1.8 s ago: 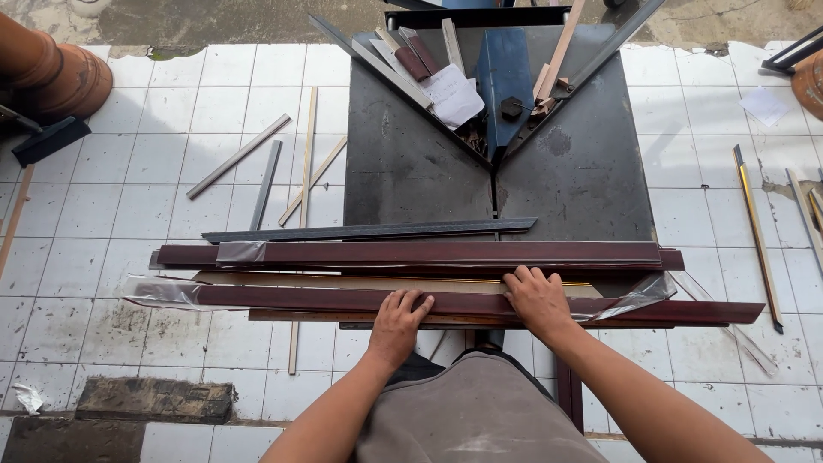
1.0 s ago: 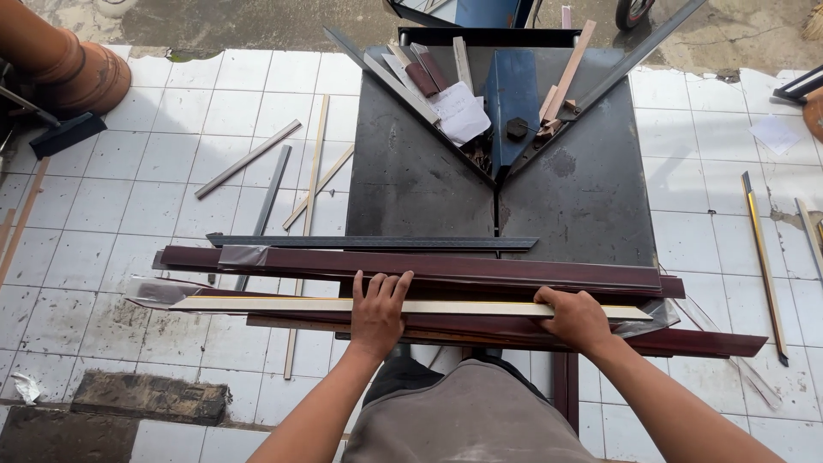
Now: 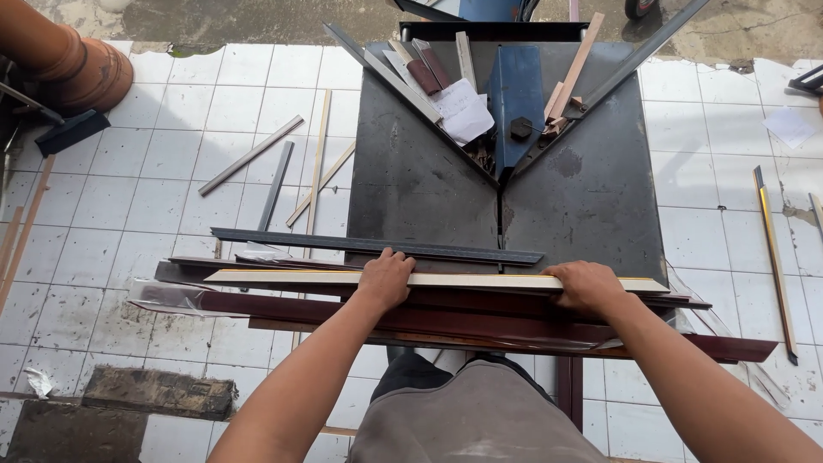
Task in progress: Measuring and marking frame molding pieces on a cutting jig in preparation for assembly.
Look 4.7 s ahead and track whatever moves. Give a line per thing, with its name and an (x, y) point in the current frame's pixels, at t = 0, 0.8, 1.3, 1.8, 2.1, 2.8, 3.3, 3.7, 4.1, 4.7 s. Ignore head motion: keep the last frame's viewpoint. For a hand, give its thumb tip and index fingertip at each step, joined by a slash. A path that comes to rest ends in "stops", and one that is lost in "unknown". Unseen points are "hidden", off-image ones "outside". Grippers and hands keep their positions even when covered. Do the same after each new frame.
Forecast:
black molding with gold edge: (437, 279) (433, 299) (432, 291) (430, 280) stops
maroon molding with peeling plastic wrap: (419, 296) (419, 296) (419, 296) (419, 296) (424, 298) (416, 307) (455, 309) (452, 295) (294, 110) (468, 185)
left hand: (406, 290)/(407, 272) (397, 307)/(399, 290) (399, 299)/(404, 283) (422, 309)/(421, 292) (426, 338)/(424, 315) (422, 333)/(423, 321) (422, 318)/(418, 313) (416, 287)/(410, 291) (394, 171)/(405, 167) (406, 238)/(389, 224)
right hand: (554, 299)/(548, 283) (544, 316)/(538, 296) (544, 307)/(540, 290) (527, 308)/(524, 291) (519, 315)/(517, 298) (515, 318)/(513, 298) (529, 318)/(525, 300) (515, 287)/(521, 287) (443, 200)/(444, 221) (572, 115)/(567, 129)

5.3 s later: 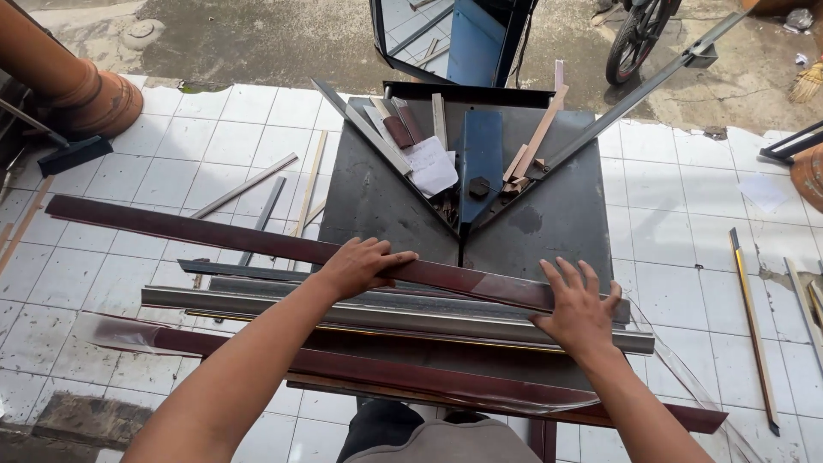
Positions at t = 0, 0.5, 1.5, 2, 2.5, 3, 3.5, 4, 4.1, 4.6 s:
maroon molding with peeling plastic wrap: (341, 256) (345, 163) (350, 159) (351, 154) (373, 151) (366, 137) (370, 145) stops
left hand: (393, 278)/(416, 248) (363, 209)/(354, 193) (388, 206)/(368, 194) (419, 214)/(393, 195) (437, 221)/(414, 201) (425, 197)/(404, 181) (427, 203)/(401, 178) (432, 210)/(403, 179) stops
right hand: (536, 310)/(540, 271) (449, 284)/(464, 268) (467, 308)/(468, 287) (475, 291)/(479, 275) (473, 262)/(485, 271) (521, 246)/(531, 232) stops

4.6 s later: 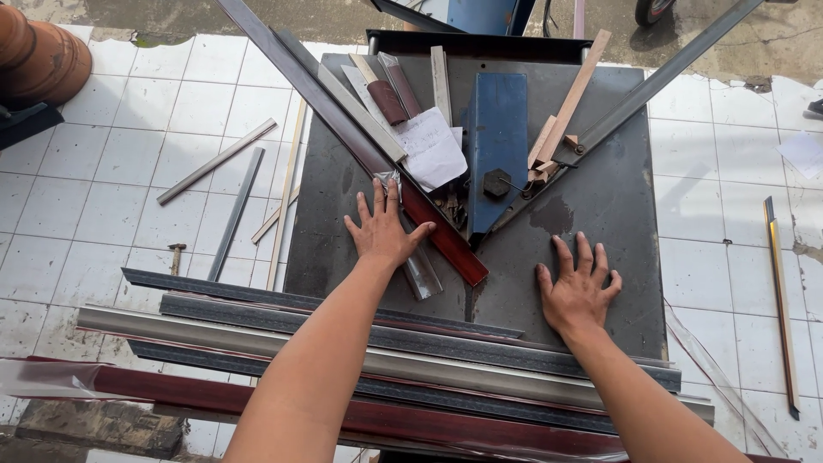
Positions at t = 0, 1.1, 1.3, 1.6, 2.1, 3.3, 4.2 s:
right hand: (541, 266)/(555, 243) (473, 291)/(491, 275) (478, 288)/(494, 269) (544, 258)/(551, 240) (546, 260)/(551, 240) (545, 262)/(551, 241) (545, 252)/(551, 232)

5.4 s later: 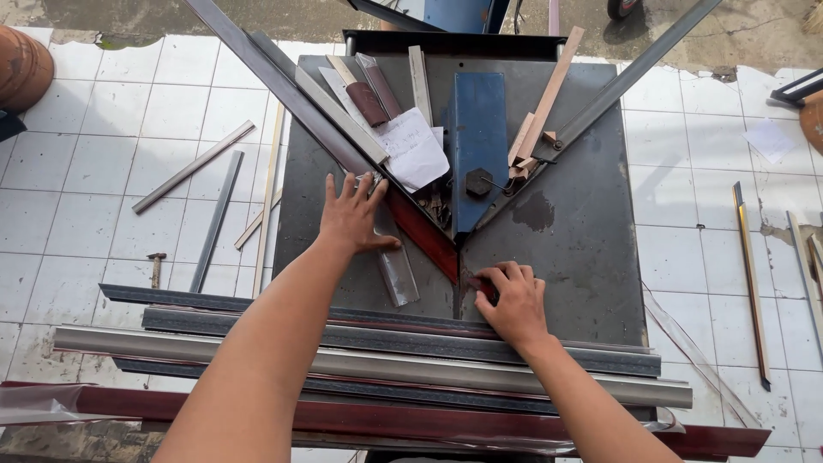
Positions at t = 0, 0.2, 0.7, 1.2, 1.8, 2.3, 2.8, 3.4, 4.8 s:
black molding with gold edge: (354, 386) (354, 386) (354, 386) (354, 386) (354, 386) (354, 386) (354, 386) (354, 386) (335, 382)
maroon molding with peeling plastic wrap: (321, 131) (320, 132) (315, 123) (317, 130) (324, 181) (242, 219) (74, 295) (10, 354) (427, 319)
small maroon offcut: (478, 283) (501, 302) hidden hidden hidden (516, 322) hidden hidden hidden
left hand: (402, 245)/(385, 183) (402, 242)/(386, 187) (410, 231)/(385, 187) (399, 251)/(391, 196) (436, 233)/(429, 194) (342, 249)/(312, 204) (44, 194)/(76, 225) outside (135, 329)/(152, 323)
right hand: (479, 297)/(482, 279) (495, 309)/(494, 287) (471, 304)/(475, 300) (468, 301)/(472, 305) (557, 267)/(534, 256) (623, 140)/(571, 159) outside/(113, 260) (55, 400)/(78, 341) (337, 393)/(333, 378)

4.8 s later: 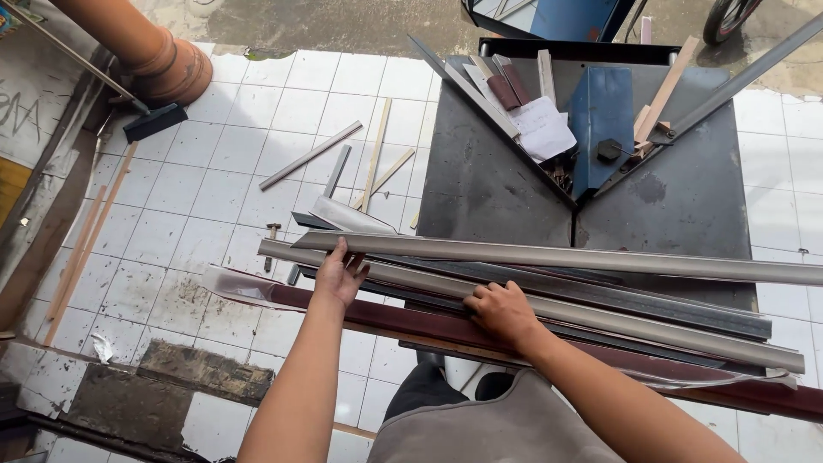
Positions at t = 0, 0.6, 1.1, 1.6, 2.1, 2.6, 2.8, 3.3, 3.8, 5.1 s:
black molding with gold edge: (473, 310) (503, 310) (570, 293) (569, 133) (618, 132) (524, 215) (522, 224) (489, 244) (497, 237) (533, 218)
maroon molding with peeling plastic wrap: (566, 258) (546, 254) (539, 247) (547, 234) (554, 235) (559, 246) (561, 246) (555, 245) (546, 247) (562, 234)
left hand: (344, 237)/(343, 242) (332, 237)/(340, 239) (332, 223)/(332, 226) (344, 195)/(351, 196) (338, 196)/(351, 192) (320, 206)/(339, 198) (336, 200)/(345, 206) (315, 185)/(337, 195) (295, 209)/(329, 211) (370, 184)/(376, 188)
right hand: (476, 318)/(473, 305) (467, 315)/(473, 301) (518, 293)/(522, 285) (556, 104)/(549, 138) (638, 128)/(621, 122) (570, 214)/(565, 219) (567, 221)/(557, 226) (514, 247)/(525, 232) (524, 245)/(519, 231) (660, 261)/(659, 267)

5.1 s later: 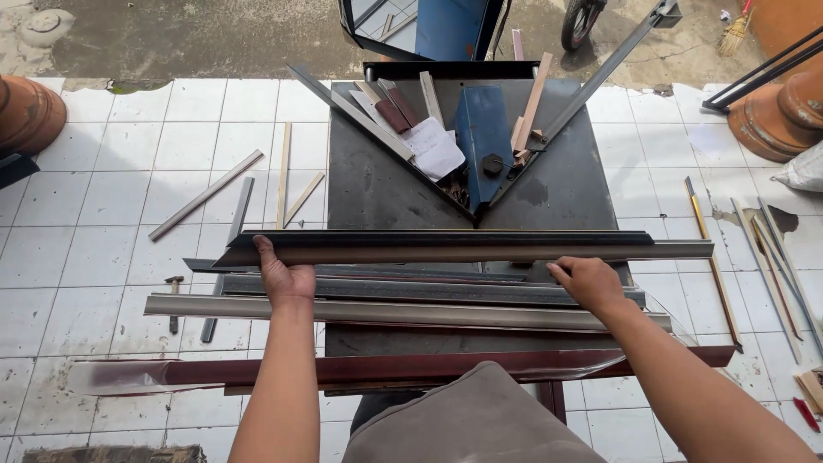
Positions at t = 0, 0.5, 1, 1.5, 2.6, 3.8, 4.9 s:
black molding with gold edge: (440, 238) (458, 239) (460, 242) (442, 243) (336, 290) (312, 285) (244, 294)
maroon molding with peeling plastic wrap: (465, 253) (481, 255) (487, 253) (466, 250) (347, 305) (316, 299) (248, 309)
thin dark pen: (556, 265) (513, 235) hidden hidden (368, 285) (360, 277) (207, 269)
left hand: (260, 237)/(270, 238) (275, 241)/(286, 240) (263, 250)/(274, 244) (240, 248)/(256, 238) (110, 326)/(147, 291) (102, 303)/(135, 284) (98, 303)/(109, 295)
right hand: (553, 265)/(554, 269) (500, 231)/(500, 228) (450, 202)/(447, 193) (430, 189)/(436, 186) (340, 295)/(341, 284) (344, 288)/(334, 274) (195, 282)/(172, 272)

